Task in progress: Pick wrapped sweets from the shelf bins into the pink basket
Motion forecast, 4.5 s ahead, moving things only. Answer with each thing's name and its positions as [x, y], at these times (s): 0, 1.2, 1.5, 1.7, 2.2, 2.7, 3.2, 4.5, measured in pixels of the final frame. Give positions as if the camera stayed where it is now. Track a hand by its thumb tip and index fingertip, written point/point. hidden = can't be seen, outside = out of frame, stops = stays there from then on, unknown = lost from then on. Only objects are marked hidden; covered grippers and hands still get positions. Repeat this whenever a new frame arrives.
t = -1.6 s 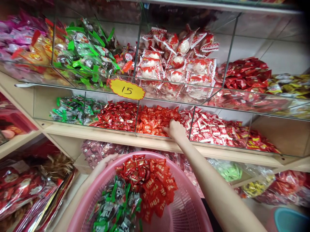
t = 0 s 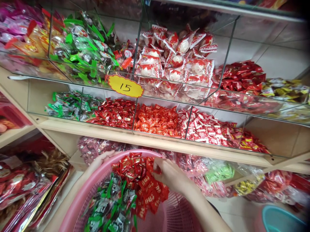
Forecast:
orange-red wrapped sweet: hidden hidden hidden hidden hidden [172, 133] [161, 151] [171, 170]
left hand: [116, 155]/[122, 151] [116, 154]/[123, 151] [117, 154]/[123, 153] [116, 153]/[123, 152] [113, 150]/[121, 153] [113, 148]/[120, 152] [116, 153]/[123, 153] [115, 152]/[123, 152]
right hand: [156, 173]/[157, 173] [158, 179]/[161, 177] [154, 163]/[162, 165] [165, 133]/[168, 136] [165, 133]/[174, 135] [167, 134]/[174, 139] [163, 145]/[164, 154] [172, 166]/[176, 169]

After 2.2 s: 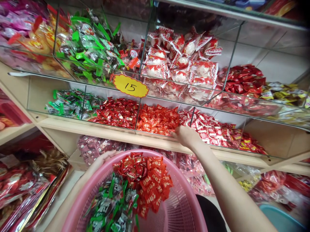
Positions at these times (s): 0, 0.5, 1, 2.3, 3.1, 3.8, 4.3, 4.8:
orange-red wrapped sweet: hidden [174, 133] [163, 150] [172, 169] [169, 170] hidden hidden hidden
right hand: [167, 133]/[176, 135] [169, 134]/[176, 139] [166, 145]/[167, 154] [174, 165]/[178, 168] [172, 167]/[173, 168] [170, 143]/[171, 146] [171, 131]/[171, 128] [173, 132]/[170, 129]

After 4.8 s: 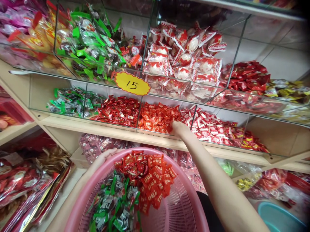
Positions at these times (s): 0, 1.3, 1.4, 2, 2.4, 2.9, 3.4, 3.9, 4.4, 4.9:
orange-red wrapped sweet: hidden hidden hidden hidden [175, 128] [171, 164] [172, 167] [169, 169] [171, 170] hidden
right hand: [175, 131]/[172, 128] [172, 132]/[171, 131] [173, 132]/[171, 130] [173, 130]/[172, 129] [175, 128]/[174, 126] [174, 165]/[170, 162] [173, 169]/[171, 169] [172, 169]/[168, 168] [171, 163]/[170, 158] [175, 178]/[172, 156]

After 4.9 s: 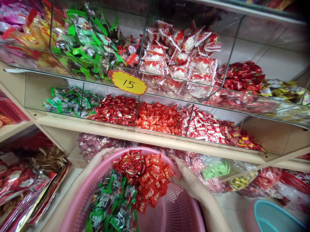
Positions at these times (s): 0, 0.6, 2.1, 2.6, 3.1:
pink plastic basket: [133, 197] [133, 198] [138, 193] stops
left hand: [115, 150]/[123, 149] [115, 150]/[122, 149] [97, 176]/[101, 166] unknown
right hand: [172, 177]/[170, 155] [169, 174]/[167, 155] [165, 160]/[161, 151] [156, 155]/[150, 146] [155, 155]/[150, 146]

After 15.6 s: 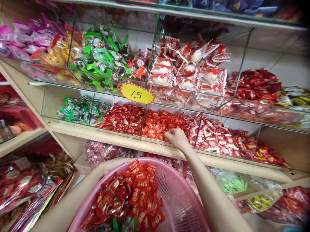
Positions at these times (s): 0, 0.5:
orange-red wrapped sweet: [167, 133] [180, 148]
right hand: [167, 134]/[170, 139] [181, 147]/[177, 152]

